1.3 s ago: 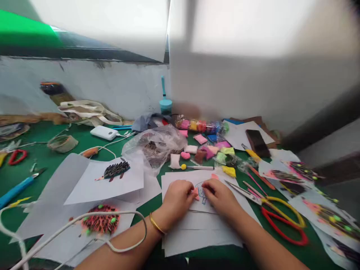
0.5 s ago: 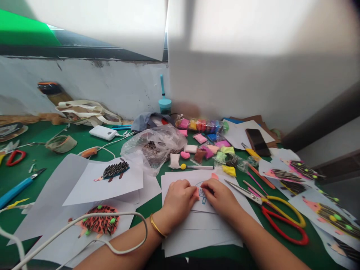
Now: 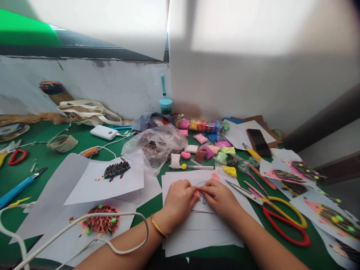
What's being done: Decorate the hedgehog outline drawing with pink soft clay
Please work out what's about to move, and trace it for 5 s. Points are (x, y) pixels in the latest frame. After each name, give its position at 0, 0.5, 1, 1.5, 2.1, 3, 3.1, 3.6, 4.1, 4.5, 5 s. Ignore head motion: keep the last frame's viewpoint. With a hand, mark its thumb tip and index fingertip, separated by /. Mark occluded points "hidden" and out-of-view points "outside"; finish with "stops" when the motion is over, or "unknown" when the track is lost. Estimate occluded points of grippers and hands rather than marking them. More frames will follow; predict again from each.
left hand: (197, 194)/(196, 193) (198, 204)/(201, 196) (198, 204)/(201, 196) (198, 204)/(201, 197) (199, 206)/(202, 194) (202, 209)/(201, 191) (202, 207)/(200, 190) (202, 209)/(201, 191) (203, 208)/(200, 189) stops

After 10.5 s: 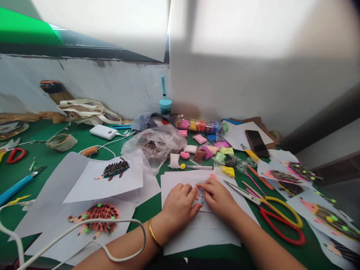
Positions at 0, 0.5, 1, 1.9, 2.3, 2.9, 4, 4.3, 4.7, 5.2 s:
left hand: (200, 206)/(198, 193) (203, 208)/(198, 189) (202, 206)/(196, 189) (199, 210)/(198, 192) (199, 209)/(197, 194) (194, 202)/(194, 191) (190, 202)/(192, 188) stops
right hand: (205, 191)/(195, 187) (206, 189)/(197, 182) (205, 190)/(196, 186) (205, 190)/(196, 187) (206, 195)/(196, 191) (204, 199)/(195, 196) (202, 200)/(193, 193) (201, 202)/(193, 195) stops

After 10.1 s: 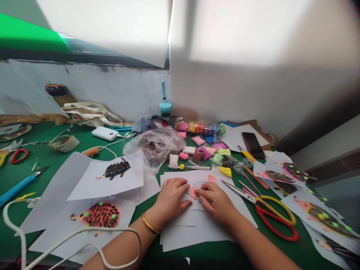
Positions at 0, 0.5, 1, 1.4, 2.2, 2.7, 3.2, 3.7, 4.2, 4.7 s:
left hand: (189, 202)/(191, 187) (189, 202)/(191, 187) (188, 202)/(191, 187) (189, 201)/(192, 188) (189, 202)/(191, 188) (188, 202)/(191, 187) (188, 203)/(192, 193) (189, 203)/(192, 192) (190, 204)/(193, 191) (189, 203)/(198, 193)
right hand: (202, 197)/(194, 194) (202, 197)/(194, 195) (200, 200)/(192, 196) (198, 202)/(190, 198) (196, 201)/(188, 194) (195, 202)/(188, 193) (200, 193)/(194, 189) stops

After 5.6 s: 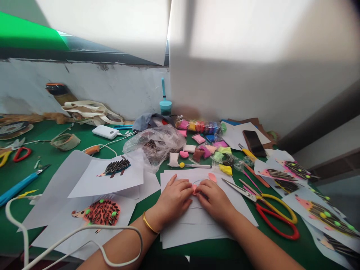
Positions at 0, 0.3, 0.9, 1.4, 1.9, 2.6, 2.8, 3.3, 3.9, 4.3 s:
left hand: (189, 200)/(197, 191) (192, 197)/(197, 195) (192, 200)/(195, 199) (192, 199)/(194, 199) (196, 221)/(198, 212) (196, 222)/(199, 207) stops
right hand: (199, 193)/(195, 193) (203, 191)/(198, 189) (253, 187)/(255, 191) (250, 188)/(252, 191) (239, 178)/(241, 181) (199, 193)/(194, 195) (198, 195)/(195, 198) (199, 196)/(196, 199) (199, 196)/(198, 197) (202, 195)/(201, 198)

